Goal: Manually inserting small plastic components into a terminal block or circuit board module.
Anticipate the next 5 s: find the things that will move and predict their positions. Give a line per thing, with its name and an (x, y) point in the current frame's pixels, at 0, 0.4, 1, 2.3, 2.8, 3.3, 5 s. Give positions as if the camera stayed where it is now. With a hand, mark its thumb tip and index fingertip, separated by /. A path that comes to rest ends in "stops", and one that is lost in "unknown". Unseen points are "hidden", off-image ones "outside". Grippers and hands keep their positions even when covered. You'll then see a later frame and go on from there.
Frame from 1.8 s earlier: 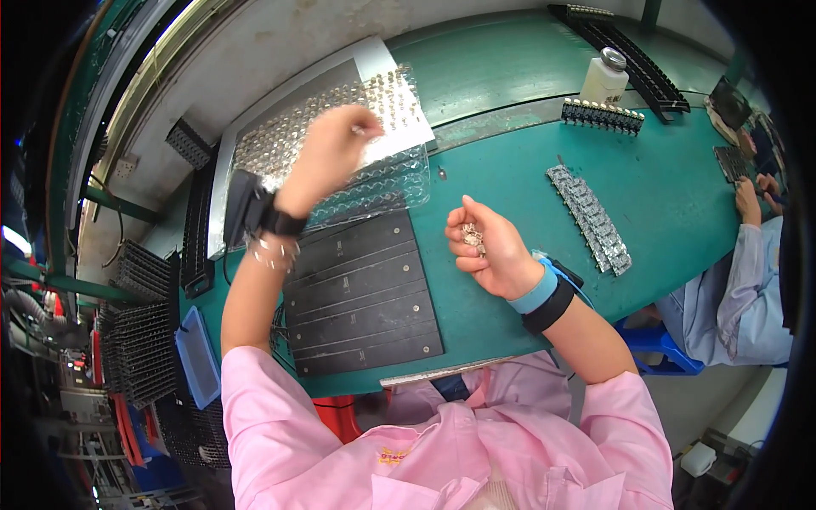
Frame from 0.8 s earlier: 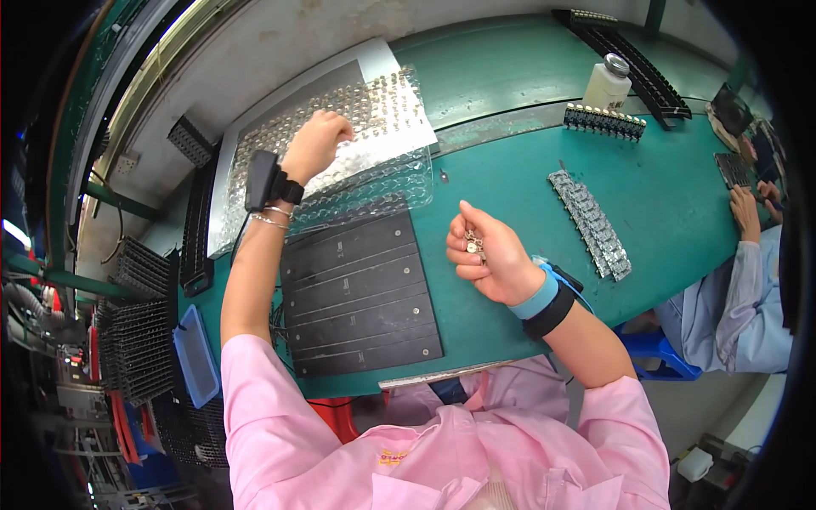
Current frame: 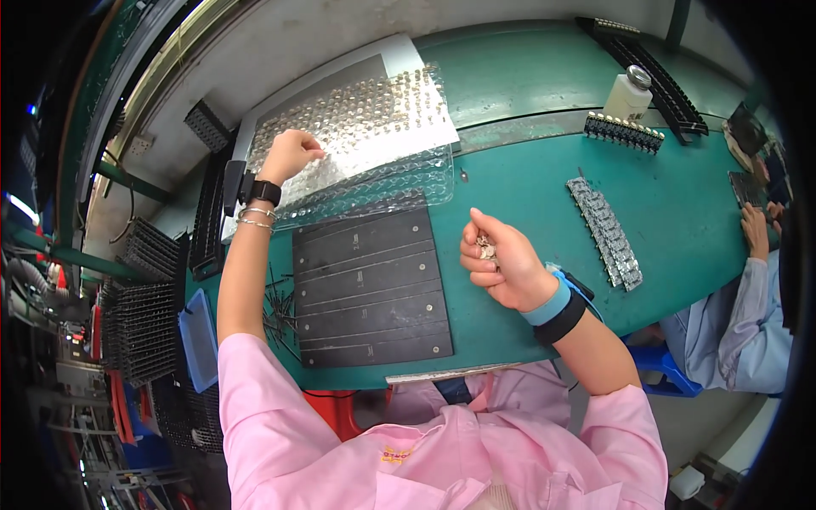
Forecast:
left hand: (319, 150)/(315, 147) (324, 147)/(312, 149) (329, 143)/(318, 142) (301, 154)/(288, 154) (299, 153)/(286, 158) (297, 144)/(289, 151) (309, 152)/(302, 150)

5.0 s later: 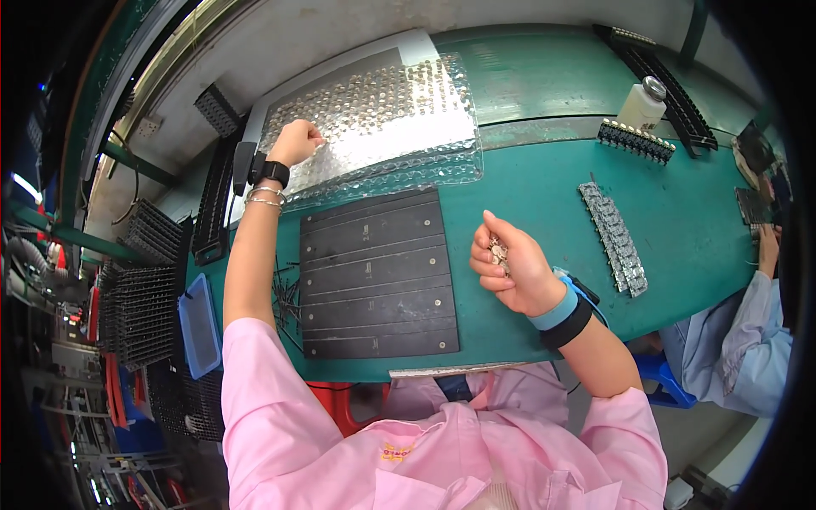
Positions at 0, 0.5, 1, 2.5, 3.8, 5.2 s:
left hand: (324, 141)/(317, 138) (327, 135)/(320, 134) (320, 127)/(315, 128) (337, 126)/(326, 121) (512, 259)/(505, 249) (362, 119)/(350, 118)

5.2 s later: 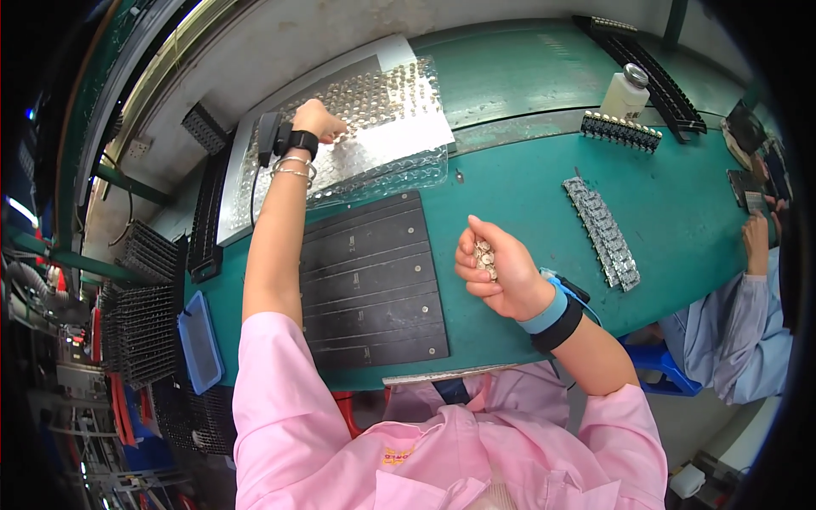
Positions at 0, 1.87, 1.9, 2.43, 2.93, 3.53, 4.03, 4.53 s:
handful of small metal components: (486, 259) (490, 255) (489, 258) (484, 261) (486, 259) (487, 257) (499, 255) (585, 332)
left hand: (343, 129)/(332, 130) (408, 151)/(405, 148) (448, 174)/(448, 171) (367, 122)/(375, 114) (353, 130)/(357, 128) (354, 129)/(359, 125) (484, 233)/(499, 221) (566, 297)/(590, 277)

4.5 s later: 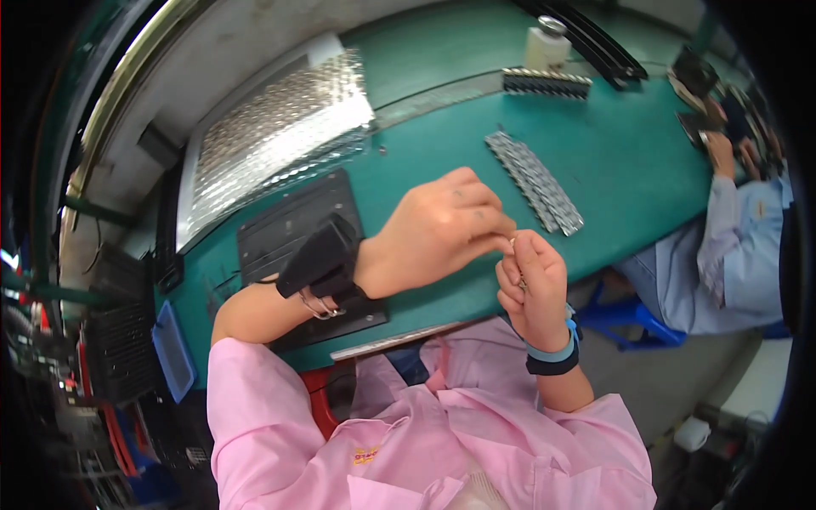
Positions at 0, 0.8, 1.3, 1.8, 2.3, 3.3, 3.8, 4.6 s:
handful of small metal components: (520, 278) (546, 300) (455, 322) (431, 329) (429, 329) (423, 342) (430, 345) hidden
circuit board strip: (539, 182) (546, 159) (373, 342) (345, 335) (349, 354) (361, 292) (369, 293) (387, 298)
left hand: (491, 243)/(509, 217) (534, 183)/(542, 157) (363, 316)/(372, 306) (342, 352)/(339, 332) (341, 363)/(330, 327) (357, 302)/(352, 275) (365, 302)/(358, 275) (383, 305)/(381, 278)
right hand: (530, 236)/(505, 243) (551, 272)/(531, 264) (455, 288)/(431, 294) (431, 296)/(411, 301) (426, 293)/(412, 306) (401, 350)/(407, 336) (402, 357)/(410, 342) (402, 369)/(402, 349)

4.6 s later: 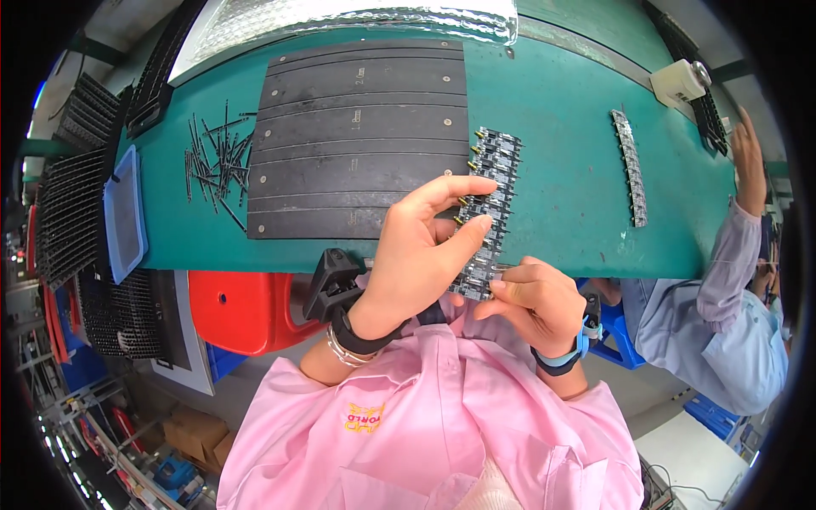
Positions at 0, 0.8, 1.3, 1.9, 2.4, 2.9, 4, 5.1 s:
handful of small metal components: hidden (540, 285) (539, 286) (532, 293) (526, 299) (538, 278) (540, 278) (544, 288)
circuit board strip: (485, 214) (473, 212) (469, 208) (486, 216) (491, 215) (497, 219) (506, 226) (493, 214)
left hand: (487, 222)/(490, 188) (472, 214)/(475, 179) (466, 213)/(469, 179) (485, 221)/(487, 187) (490, 221)/(491, 187) (496, 227)/(498, 192) (504, 234)/(509, 200) (488, 221)/(489, 186)
right hand: (477, 309)/(498, 287) (551, 241)/(517, 247) (544, 244)/(515, 243) (534, 253)/(521, 253) (528, 267)/(522, 264) (531, 271)/(528, 262) (539, 281)/(528, 271) (514, 284)/(518, 265)

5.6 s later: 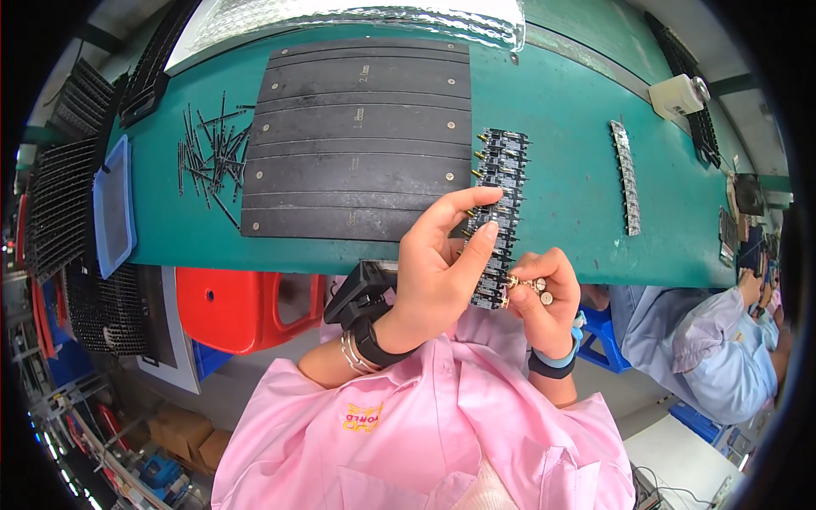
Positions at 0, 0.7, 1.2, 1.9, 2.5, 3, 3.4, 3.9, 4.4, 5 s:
handful of small metal components: (542, 289) (536, 272) (557, 283) (544, 293) (539, 279) (539, 273) (544, 279) (554, 282) (549, 284) (553, 272)
circuit board strip: (496, 218) (503, 229) (498, 229) (501, 231) (505, 233) (510, 237) (516, 243) (519, 244) (516, 245) (512, 243)
left hand: (494, 228)/(496, 193) (493, 232)/(501, 199) (487, 232)/(498, 198) (489, 230)/(500, 199) (498, 235)/(506, 205) (502, 240)/(507, 210) (509, 247)/(517, 216) (512, 253)/(519, 219) (509, 249)/(519, 217) (507, 247)/(516, 217)
right hand: (512, 289)/(519, 276) (547, 276)/(524, 270) (556, 269)/(522, 249) (560, 256)/(534, 252) (567, 266)/(536, 271) (546, 280)/(532, 272) (546, 286)/(534, 275) (526, 296)/(538, 282) (558, 246)/(532, 259) (569, 251)/(549, 253)

